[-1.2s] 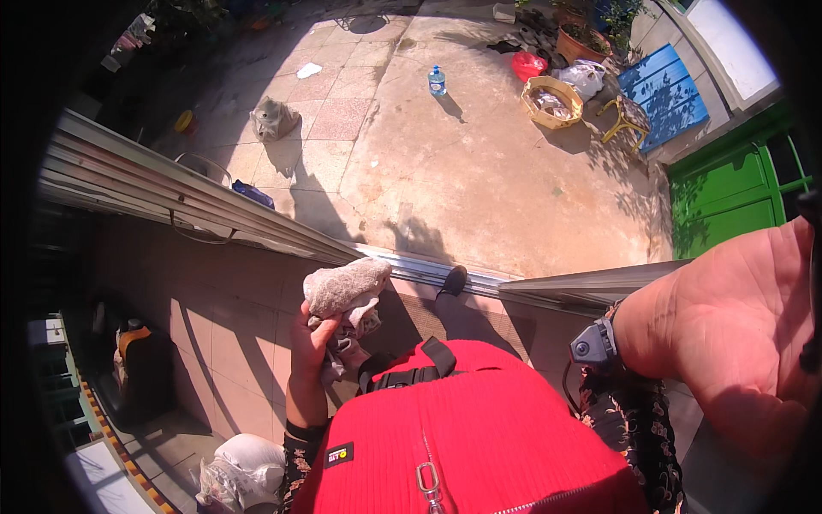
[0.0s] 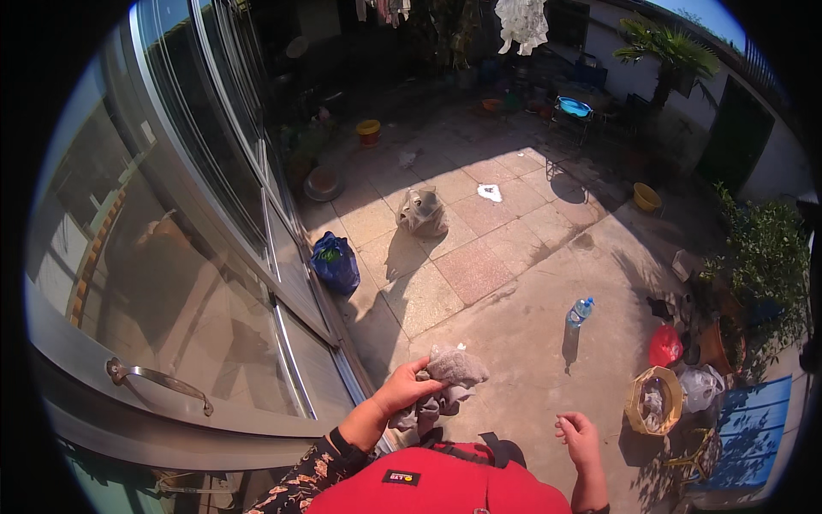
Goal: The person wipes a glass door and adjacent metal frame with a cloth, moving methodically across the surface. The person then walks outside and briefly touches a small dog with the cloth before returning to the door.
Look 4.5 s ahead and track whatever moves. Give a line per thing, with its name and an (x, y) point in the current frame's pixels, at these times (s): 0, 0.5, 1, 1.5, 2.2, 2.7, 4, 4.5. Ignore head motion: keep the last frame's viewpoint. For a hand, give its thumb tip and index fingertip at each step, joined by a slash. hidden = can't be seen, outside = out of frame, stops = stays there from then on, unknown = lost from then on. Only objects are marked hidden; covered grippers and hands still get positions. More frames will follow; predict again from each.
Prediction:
beige terry cloth: (456, 366) (496, 322) (460, 329) (428, 365) (433, 371) (474, 309) (603, 165) (584, 122)
crumpled grey rag: (421, 409) (473, 378) (445, 393) (431, 440) (416, 446) (481, 325) (600, 170) (584, 126)
left hand: (445, 386)/(451, 366) (490, 335)/(484, 321) (427, 363)/(421, 363) (409, 404)/(401, 406) (388, 427)/(378, 417) (467, 304)/(454, 298) (528, 160)/(528, 159) (519, 138)/(517, 138)
right hand: (564, 421)/(560, 418) (505, 312)/(499, 310) (480, 313)/(477, 307) (450, 332)/(442, 325) (437, 366)/(432, 364) (499, 340)/(475, 305) (604, 168)/(606, 160) (587, 128)/(589, 121)

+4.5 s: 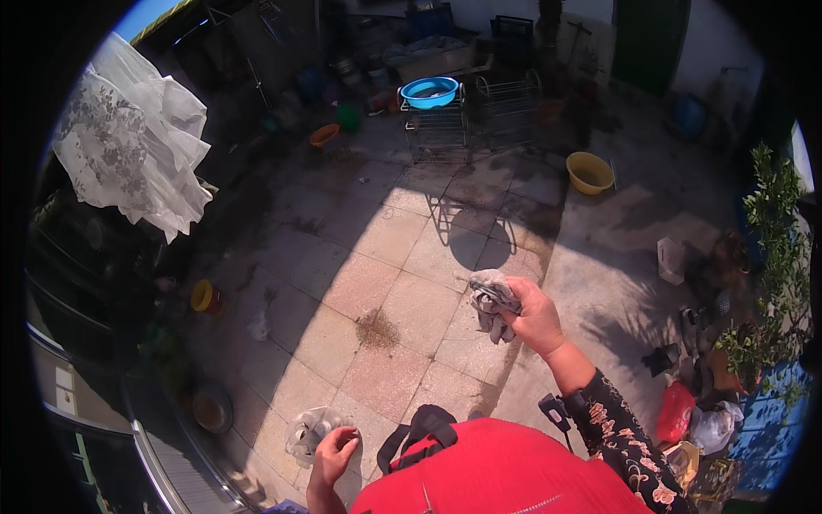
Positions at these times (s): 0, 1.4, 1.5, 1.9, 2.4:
beige terry cloth: (491, 290) (351, 93) (344, 96) (318, 91) (301, 84)
crumpled grey rag: (495, 315) (355, 95) (349, 98) (319, 94) (302, 87)
left hand: (357, 441)/(354, 430) (324, 146)/(327, 148) (316, 146)/(320, 148) (280, 129)/(282, 131) (258, 129)/(259, 131)
right hand: (505, 312)/(504, 284) (362, 93)/(354, 88) (355, 95)/(348, 91) (322, 89)/(320, 86) (304, 82)/(306, 77)

